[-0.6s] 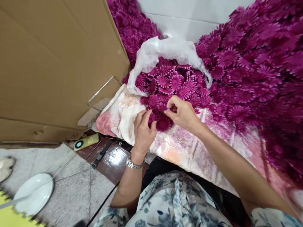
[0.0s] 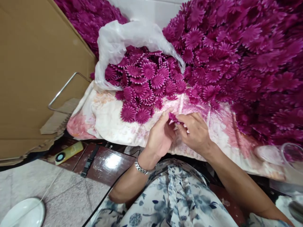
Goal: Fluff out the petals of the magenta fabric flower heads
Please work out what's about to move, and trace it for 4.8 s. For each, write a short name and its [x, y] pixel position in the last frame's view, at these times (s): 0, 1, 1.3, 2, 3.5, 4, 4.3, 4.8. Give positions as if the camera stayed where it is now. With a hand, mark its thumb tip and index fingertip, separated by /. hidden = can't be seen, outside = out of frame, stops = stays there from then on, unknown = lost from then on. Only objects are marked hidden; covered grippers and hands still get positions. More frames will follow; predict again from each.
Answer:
left hand: [168, 111]/[174, 108] [200, 105]/[204, 91] [208, 105]/[222, 102] [205, 94]/[218, 88] [196, 104]/[215, 100] [201, 109]/[208, 104] [190, 104]/[200, 99] [188, 103]/[199, 97]
right hand: [179, 124]/[174, 120] [198, 115]/[194, 91] [207, 106]/[196, 87] [210, 121]/[210, 92] [191, 110]/[203, 77] [204, 112]/[206, 84] [196, 130]/[198, 106] [193, 129]/[196, 107]

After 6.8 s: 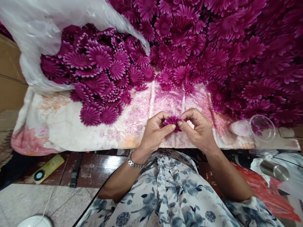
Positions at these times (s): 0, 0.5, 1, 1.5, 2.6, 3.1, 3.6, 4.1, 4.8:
stack of magenta fabric flower heads: [173, 122] [170, 121] [169, 117] [168, 120] [170, 118] [168, 119] [159, 109] [156, 107] [155, 103]
left hand: [178, 125]/[174, 121] [172, 118]/[167, 112] [173, 114]/[166, 108] [170, 117]/[165, 110] [172, 123]/[169, 110] [169, 120]/[167, 109] [158, 109]/[157, 102] [156, 106]/[153, 98] [158, 102]/[156, 97]
right hand: [180, 121]/[181, 121] [217, 125]/[217, 114] [232, 134]/[242, 135] [263, 130]/[269, 134] [172, 121]/[172, 117] [174, 115]/[167, 115] [162, 110]/[162, 107] [167, 100]/[158, 99] [160, 98]/[161, 103]

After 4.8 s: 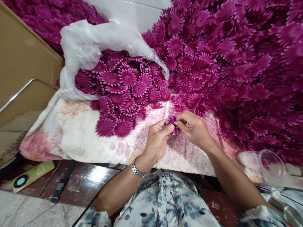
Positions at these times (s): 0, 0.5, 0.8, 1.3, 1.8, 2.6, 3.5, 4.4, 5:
left hand: [177, 125]/[175, 119] [169, 124]/[167, 123] [171, 124]/[170, 120] [173, 122]/[173, 122] [175, 122]/[173, 126] [173, 121]/[170, 129] [171, 121]/[170, 129] [171, 120]/[170, 129] [174, 123]/[173, 125]
right hand: [178, 121]/[178, 125] [209, 100]/[208, 99] [173, 123]/[177, 123] [197, 108]/[196, 110] [172, 123]/[174, 125] [171, 123]/[173, 127] [195, 107]/[193, 108] [187, 113]/[188, 108] [205, 103]/[205, 96]

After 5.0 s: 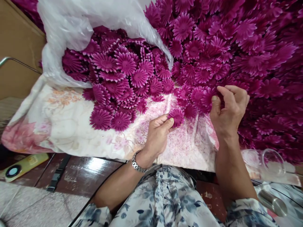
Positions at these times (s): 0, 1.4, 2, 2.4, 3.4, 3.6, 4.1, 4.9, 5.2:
stack of magenta fabric flower heads: [177, 117] [177, 117] [178, 118] [176, 119] [183, 124] [185, 128] [185, 135] [187, 138] [189, 137]
left hand: [178, 118]/[177, 121] [176, 117]/[169, 129] [180, 117]/[180, 121] [183, 120]/[181, 121] [188, 132]/[181, 121] [188, 133]/[182, 126] [187, 134]/[182, 135] [189, 134]/[186, 138] [185, 130]/[182, 143]
right hand: [212, 98]/[214, 90] [218, 97]/[218, 89] [183, 115]/[182, 119] [181, 116]/[180, 118] [186, 124]/[187, 128] [188, 129]/[188, 132] [189, 134]/[190, 127] [192, 135]/[192, 140] [191, 133]/[188, 137]

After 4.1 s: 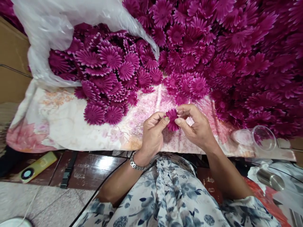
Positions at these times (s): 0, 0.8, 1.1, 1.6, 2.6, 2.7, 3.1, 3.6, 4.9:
stack of magenta fabric flower heads: [172, 120] [175, 122] [175, 120] [179, 125] [177, 120] [175, 123] [174, 121] [174, 122] [171, 121]
left hand: [173, 117]/[169, 120] [176, 118]/[174, 122] [169, 113]/[171, 128] [175, 114]/[176, 121] [175, 113]/[179, 110] [177, 116]/[179, 111] [178, 123]/[179, 114] [172, 120]/[173, 112] [173, 125]/[174, 112]
right hand: [177, 119]/[177, 111] [179, 118]/[179, 123] [177, 116]/[175, 120] [180, 118]/[179, 121] [185, 117]/[183, 118] [184, 118]/[181, 117] [176, 123]/[174, 121] [188, 115]/[185, 116] [174, 121]/[172, 124]

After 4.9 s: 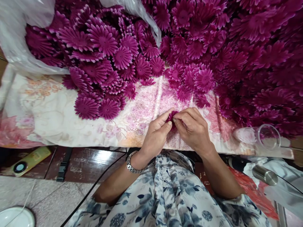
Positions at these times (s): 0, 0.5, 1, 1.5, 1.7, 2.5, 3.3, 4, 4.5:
stack of magenta fabric flower heads: [173, 118] [171, 119] [171, 116] [172, 119] [172, 120] [166, 132] [165, 124] [160, 120] [161, 120]
magenta fabric flower head: hidden hidden hidden hidden hidden [185, 119] [186, 117] [188, 124] [204, 103]
left hand: [175, 122]/[176, 108] [170, 119]/[172, 109] [174, 119]/[175, 108] [171, 118]/[172, 109] [168, 118]/[171, 110] [170, 122]/[169, 128] [178, 121]/[177, 120] [176, 121]/[170, 121] [177, 116]/[168, 118]
right hand: [176, 118]/[174, 121] [184, 117]/[181, 120] [172, 121]/[172, 122] [179, 119]/[178, 121] [179, 119]/[179, 122] [188, 119]/[188, 120] [184, 119]/[186, 126] [186, 125]/[188, 128] [212, 107]/[222, 94]

